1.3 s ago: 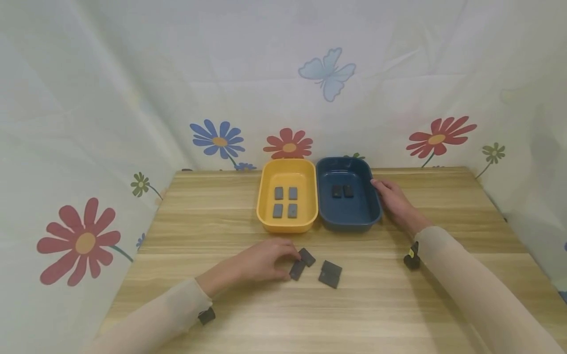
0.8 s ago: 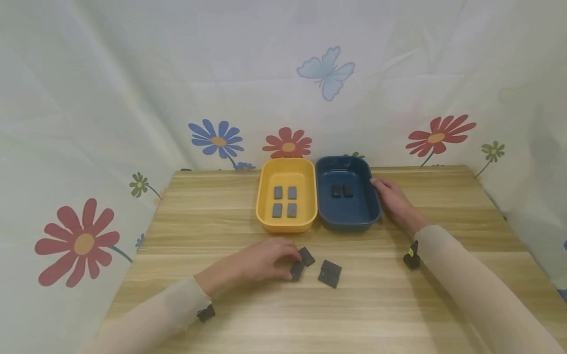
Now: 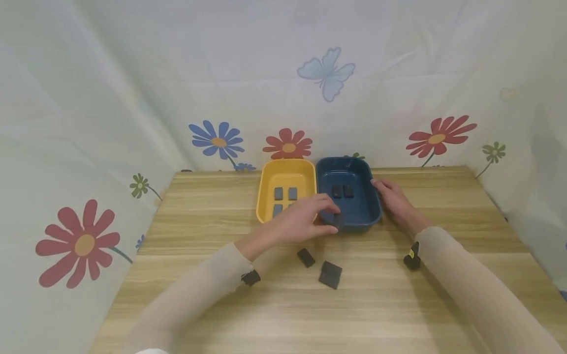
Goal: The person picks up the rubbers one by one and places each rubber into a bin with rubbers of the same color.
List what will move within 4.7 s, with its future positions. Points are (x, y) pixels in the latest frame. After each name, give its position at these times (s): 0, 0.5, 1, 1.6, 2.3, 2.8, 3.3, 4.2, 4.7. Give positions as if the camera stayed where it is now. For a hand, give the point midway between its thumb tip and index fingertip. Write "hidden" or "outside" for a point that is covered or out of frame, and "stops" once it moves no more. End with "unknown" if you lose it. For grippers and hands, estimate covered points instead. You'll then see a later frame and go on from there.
black rectangular rubber: (338, 220) (341, 199) (340, 200) (339, 203) stops
left hand: (331, 222) (334, 200) (333, 199) (333, 203) (332, 202) (332, 203) (331, 205) (333, 204) (337, 191)

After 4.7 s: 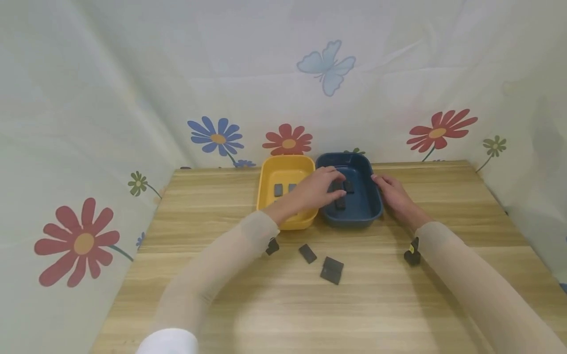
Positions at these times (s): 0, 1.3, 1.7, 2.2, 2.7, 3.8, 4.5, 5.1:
black rectangular rubber: (307, 254) (307, 254) (308, 253) (308, 254) (329, 241) (349, 190) (352, 200) (352, 199)
left hand: (338, 188) (301, 251) (304, 252) (303, 252) (323, 241) (344, 191) (346, 199) (346, 199)

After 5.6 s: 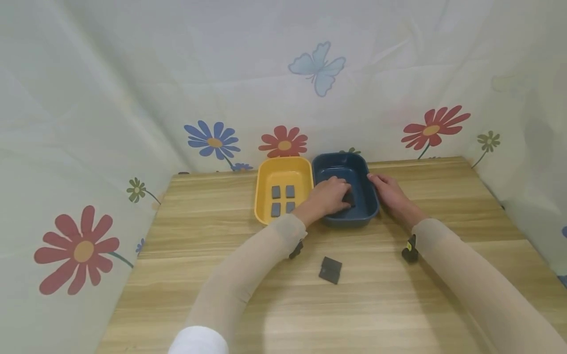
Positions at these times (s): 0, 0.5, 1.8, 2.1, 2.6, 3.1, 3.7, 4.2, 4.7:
black rectangular rubber: (329, 275) (329, 275) (329, 275) (330, 276) (329, 276) (327, 282) (329, 285) (330, 287) (335, 216)
left hand: (342, 199) (345, 190) (321, 257) (318, 269) (318, 271) (315, 281) (321, 281) (324, 282) (328, 218)

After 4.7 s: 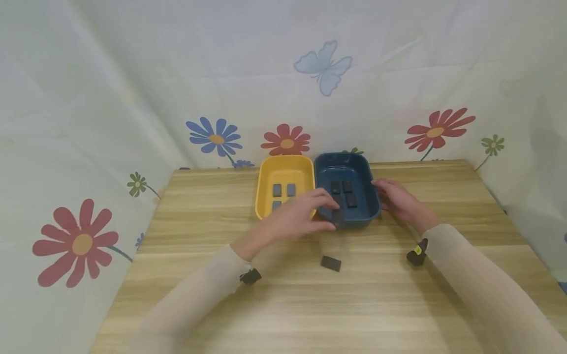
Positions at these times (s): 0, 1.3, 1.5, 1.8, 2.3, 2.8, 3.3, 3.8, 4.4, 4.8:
left hand: (330, 219) (335, 211) (335, 211) (334, 212) (334, 212) (334, 211) (338, 190) (325, 234) (319, 251) (326, 258)

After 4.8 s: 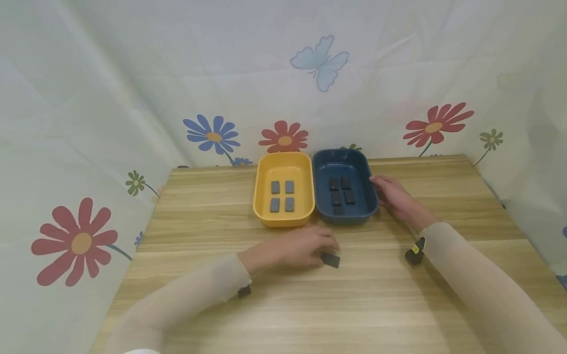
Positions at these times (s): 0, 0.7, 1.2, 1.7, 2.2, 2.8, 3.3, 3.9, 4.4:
black rectangular rubber: (330, 260) (331, 259) (329, 253) (328, 252) (330, 255) (350, 206) (350, 199) (352, 206) (351, 205)
left hand: (324, 255) (334, 261) (330, 255) (322, 250) (326, 253) (345, 209) (346, 200) (349, 208) (348, 210)

